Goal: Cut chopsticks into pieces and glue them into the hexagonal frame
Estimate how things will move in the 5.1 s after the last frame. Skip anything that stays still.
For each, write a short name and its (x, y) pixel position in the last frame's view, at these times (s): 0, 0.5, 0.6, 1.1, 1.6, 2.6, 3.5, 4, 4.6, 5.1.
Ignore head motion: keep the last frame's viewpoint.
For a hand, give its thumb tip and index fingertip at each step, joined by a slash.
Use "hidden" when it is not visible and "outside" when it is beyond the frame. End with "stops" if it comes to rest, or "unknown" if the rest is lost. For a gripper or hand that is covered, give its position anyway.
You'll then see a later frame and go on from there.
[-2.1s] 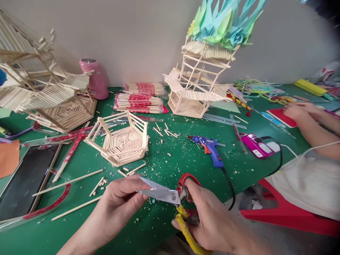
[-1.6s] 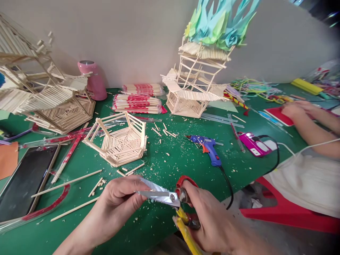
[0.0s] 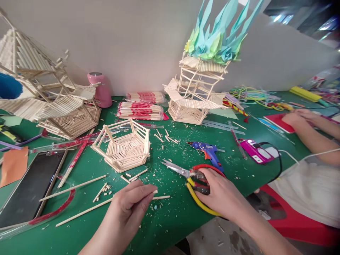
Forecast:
red and yellow handled scissors: (193, 178) (190, 172) stops
blue hot glue gun: (208, 152) (208, 152) (208, 152) (208, 152) (208, 151) (187, 173) (183, 170) (181, 171) (178, 166) (193, 177)
short chopstick piece: (155, 192) (148, 199) (149, 189) (137, 180) (136, 177) (137, 176) (136, 175) (137, 175) (138, 177) (122, 175)
left hand: (153, 194)/(162, 191) (154, 198)/(154, 186) (148, 193)/(147, 181) (140, 180)/(143, 181) (139, 174)/(143, 182) (138, 179)/(142, 185) (138, 179)/(142, 185) (138, 179)/(142, 185) (141, 182)/(146, 188) (122, 172)/(127, 172)
right hand: (195, 186)/(195, 174) (160, 196)/(154, 195) (161, 187)/(157, 190) (180, 166)/(176, 162) (210, 159)/(215, 154) (191, 191)/(182, 185) (187, 189)/(181, 187) (187, 188)/(181, 189) (185, 184)/(177, 183) (198, 194)/(189, 197)

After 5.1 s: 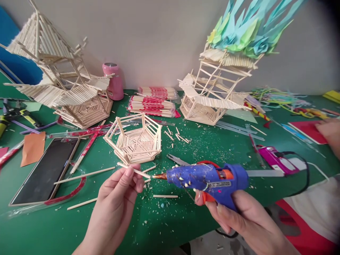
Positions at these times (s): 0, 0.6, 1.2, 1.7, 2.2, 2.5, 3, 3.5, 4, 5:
blue hot glue gun: (214, 181) (207, 181) (206, 181) (204, 182) (231, 147) (226, 152) (229, 154) stops
short chopstick piece: (134, 170) (136, 171) (136, 171) (134, 169) (141, 172) (143, 169) (141, 167) (137, 157) (135, 148) (132, 142)
left hand: (134, 167)/(139, 167) (135, 166)/(139, 167) (136, 166)/(139, 167) (136, 166)/(139, 166) (146, 170)/(146, 170) (148, 167)/(149, 167) (145, 164)/(146, 169) (137, 152)/(140, 154) (139, 144)/(140, 146) (139, 143)/(139, 146)
right hand: (217, 201)/(203, 201) (211, 200)/(199, 205) (212, 199)/(199, 205) (214, 200)/(200, 204) (230, 158)/(227, 158) (226, 158)/(230, 156) (154, 158)/(153, 154) (149, 153)/(148, 154) stops

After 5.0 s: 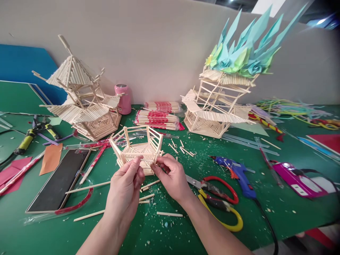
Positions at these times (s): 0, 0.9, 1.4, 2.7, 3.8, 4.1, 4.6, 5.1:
left hand: (144, 157)/(144, 159) (145, 157)/(141, 158) (150, 158)/(146, 159) (152, 157)/(148, 160) (135, 153)/(134, 153) (138, 152)/(134, 152) stops
right hand: (152, 165)/(152, 165) (151, 165)/(150, 164) (150, 164)/(149, 164) (150, 164)/(149, 166) (165, 154)/(164, 150) (149, 165)/(142, 165) (143, 146)/(144, 156) (140, 146)/(140, 154)

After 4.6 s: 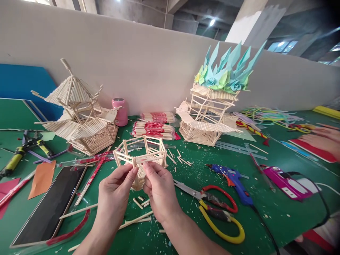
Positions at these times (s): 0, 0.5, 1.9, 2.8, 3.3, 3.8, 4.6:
hexagonal chopstick frame: (141, 161) (139, 162) (136, 163) (136, 158) stops
left hand: (141, 169)/(137, 167) (139, 170)/(136, 167) (131, 166)/(128, 166) (142, 166)/(148, 161) stops
right hand: (144, 162)/(144, 171) (141, 162)/(141, 169) (155, 165)/(156, 163) (153, 163)/(152, 164) stops

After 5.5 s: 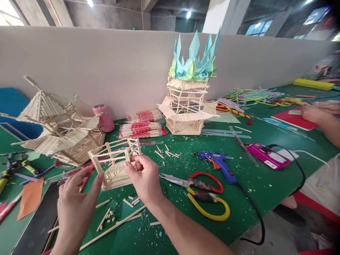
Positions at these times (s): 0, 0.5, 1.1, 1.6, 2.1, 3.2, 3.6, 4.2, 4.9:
hexagonal chopstick frame: (115, 164) (122, 161) (118, 164) (116, 165) (114, 164) (129, 163) stops
left hand: (101, 173)/(94, 172) (113, 165)/(113, 167) (104, 171)/(106, 173) (101, 173)/(100, 174) (96, 160)/(93, 160) (124, 181)/(124, 184) (114, 192)/(114, 189) (108, 236)/(115, 228) (114, 230)/(120, 231)
right hand: (128, 162)/(128, 166) (139, 153)/(138, 155) (132, 162)/(132, 165) (127, 168)/(127, 172) (117, 173)/(113, 169) (148, 171)/(146, 172) (155, 174)/(155, 165) (153, 198)/(150, 194) (172, 190)/(167, 182)

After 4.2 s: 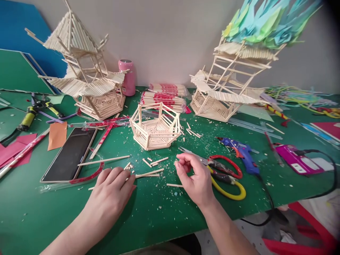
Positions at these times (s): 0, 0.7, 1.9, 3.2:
long wooden chopstick: (134, 177) (142, 177) (154, 169) (128, 165)
left hand: (132, 182)/(135, 179) (136, 179)/(138, 182) (147, 176)/(154, 173) (132, 172)/(134, 167)
right hand: (178, 163)/(176, 160) (203, 161)/(196, 154) (173, 160)/(165, 169) (184, 169)/(177, 167)

